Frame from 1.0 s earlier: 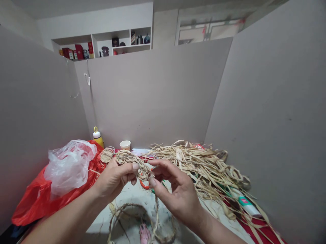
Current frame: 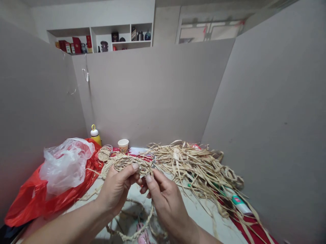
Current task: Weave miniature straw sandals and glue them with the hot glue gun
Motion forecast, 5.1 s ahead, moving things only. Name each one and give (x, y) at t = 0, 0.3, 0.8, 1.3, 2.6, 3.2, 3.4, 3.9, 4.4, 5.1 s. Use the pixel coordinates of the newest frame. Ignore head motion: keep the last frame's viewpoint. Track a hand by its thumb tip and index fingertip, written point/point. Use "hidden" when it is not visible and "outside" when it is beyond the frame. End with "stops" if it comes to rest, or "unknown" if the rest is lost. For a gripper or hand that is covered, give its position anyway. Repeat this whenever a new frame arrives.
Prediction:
miniature straw sandal with trailing braid: (133, 165) (136, 168) (139, 184) (133, 201) (132, 196) (133, 194) (135, 192) (134, 190) (135, 188) (138, 183)
left hand: (139, 163)/(135, 173) (143, 167)/(141, 174) (138, 164)/(141, 166) (145, 176)/(140, 178) (138, 167)/(135, 169) (135, 166)/(133, 169) (136, 167)/(134, 171) (133, 165)/(132, 167) (132, 166)/(131, 167) (134, 166)/(135, 166)
right hand: (145, 175)/(143, 185) (147, 175)/(146, 182) (151, 178)/(154, 189) (147, 190)/(150, 201) (149, 180)/(150, 187) (145, 179)/(148, 184) (145, 181)/(147, 192) (140, 191)/(146, 189) (139, 186)/(145, 184) (144, 183)/(148, 183)

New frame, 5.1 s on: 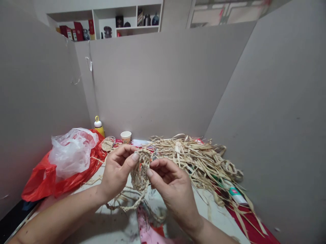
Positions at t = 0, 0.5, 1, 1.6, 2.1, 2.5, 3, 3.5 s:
miniature straw sandal with trailing braid: (141, 169) (150, 160) (151, 161) (149, 163) (146, 167) (147, 170) stops
left hand: (138, 154)/(138, 154) (142, 157)/(142, 157) (144, 160)/(143, 161) (143, 163)/(145, 158) (142, 165)/(140, 162) (144, 166)/(141, 164) (145, 169)/(140, 168) (148, 175)/(141, 172)
right hand: (146, 170)/(151, 169) (156, 161)/(160, 160) (157, 160)/(161, 160) (155, 163)/(159, 162) (152, 166)/(157, 165) (151, 168)/(153, 171) (150, 168)/(155, 174) (150, 169)/(156, 175)

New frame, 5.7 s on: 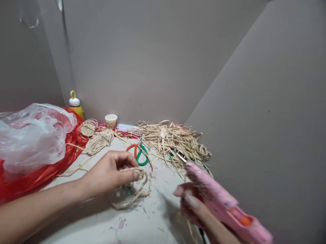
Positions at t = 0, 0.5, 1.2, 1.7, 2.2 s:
miniature straw sandal with trailing braid: (134, 178) (143, 184) (133, 166) stops
pink hot glue gun: (222, 201) (173, 177) (172, 197) stops
left hand: (142, 176)/(138, 173) (145, 187)/(143, 179) (135, 168)/(137, 161) (136, 171)/(140, 163) (136, 170)/(138, 164)
right hand: (189, 200)/(181, 183) (155, 178)/(154, 178) (159, 198)/(161, 200) (156, 196)/(168, 204) (156, 193)/(169, 204)

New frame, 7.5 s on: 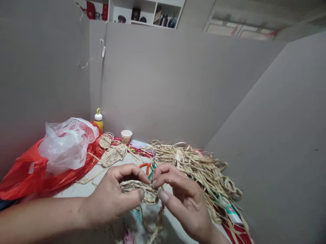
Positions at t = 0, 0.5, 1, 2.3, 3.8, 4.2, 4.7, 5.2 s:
miniature straw sandal with trailing braid: (142, 191) (140, 174) (144, 184) (140, 191) (145, 182) (144, 185) (144, 184) (148, 182)
left hand: (139, 192)/(146, 186) (138, 173)/(137, 168) (144, 183)/(143, 170) (147, 187)/(141, 183) (139, 162)/(140, 162) (140, 165)/(138, 168) (140, 166)/(139, 165) (130, 148)/(134, 151)
right hand: (160, 191)/(155, 191) (154, 185)/(163, 175) (156, 181)/(161, 175) (151, 191)/(154, 183) (150, 183)/(152, 164) (149, 185)/(150, 164) (149, 186)/(146, 171) (151, 181)/(151, 166)

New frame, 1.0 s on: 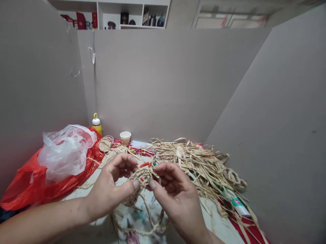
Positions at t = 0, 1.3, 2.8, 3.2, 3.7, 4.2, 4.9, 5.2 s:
miniature straw sandal with trailing braid: (139, 183) (134, 191) (140, 182) (140, 184) (140, 183) (143, 181) (140, 187) (138, 170)
left hand: (138, 182)/(137, 170) (141, 186)/(136, 182) (133, 162)/(134, 162) (134, 165)/(132, 168) (134, 166)/(134, 165) (124, 149)/(129, 152) (142, 179)/(146, 169) (137, 174)/(138, 151)
right hand: (151, 180)/(154, 173) (146, 189)/(147, 182) (146, 182)/(145, 163) (145, 184)/(144, 163) (145, 185)/(140, 170) (146, 180)/(145, 165) (152, 191)/(139, 198) (162, 194)/(159, 179)

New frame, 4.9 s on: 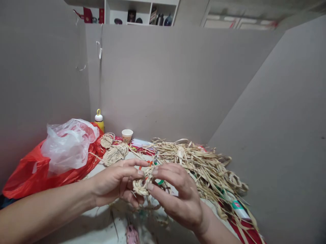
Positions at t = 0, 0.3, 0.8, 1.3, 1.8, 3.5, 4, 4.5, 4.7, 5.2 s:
miniature straw sandal with trailing braid: (143, 182) (143, 165) (139, 156) (143, 163) (144, 167) (139, 159) (146, 171) (147, 174) stops
pink hot glue gun: (132, 236) (132, 236) (132, 236) (132, 236) (132, 236) hidden (194, 222) (189, 234) stops
left hand: (146, 174)/(150, 166) (142, 169)/(142, 147) (138, 161)/(139, 151) (144, 169)/(146, 165) (146, 173)/(152, 166) (144, 166)/(142, 162) (150, 174)/(145, 175) (152, 177)/(147, 177) stops
right hand: (156, 187)/(143, 193) (166, 190)/(166, 174) (151, 169)/(146, 162) (154, 167)/(157, 167) (153, 165)/(154, 163) unknown

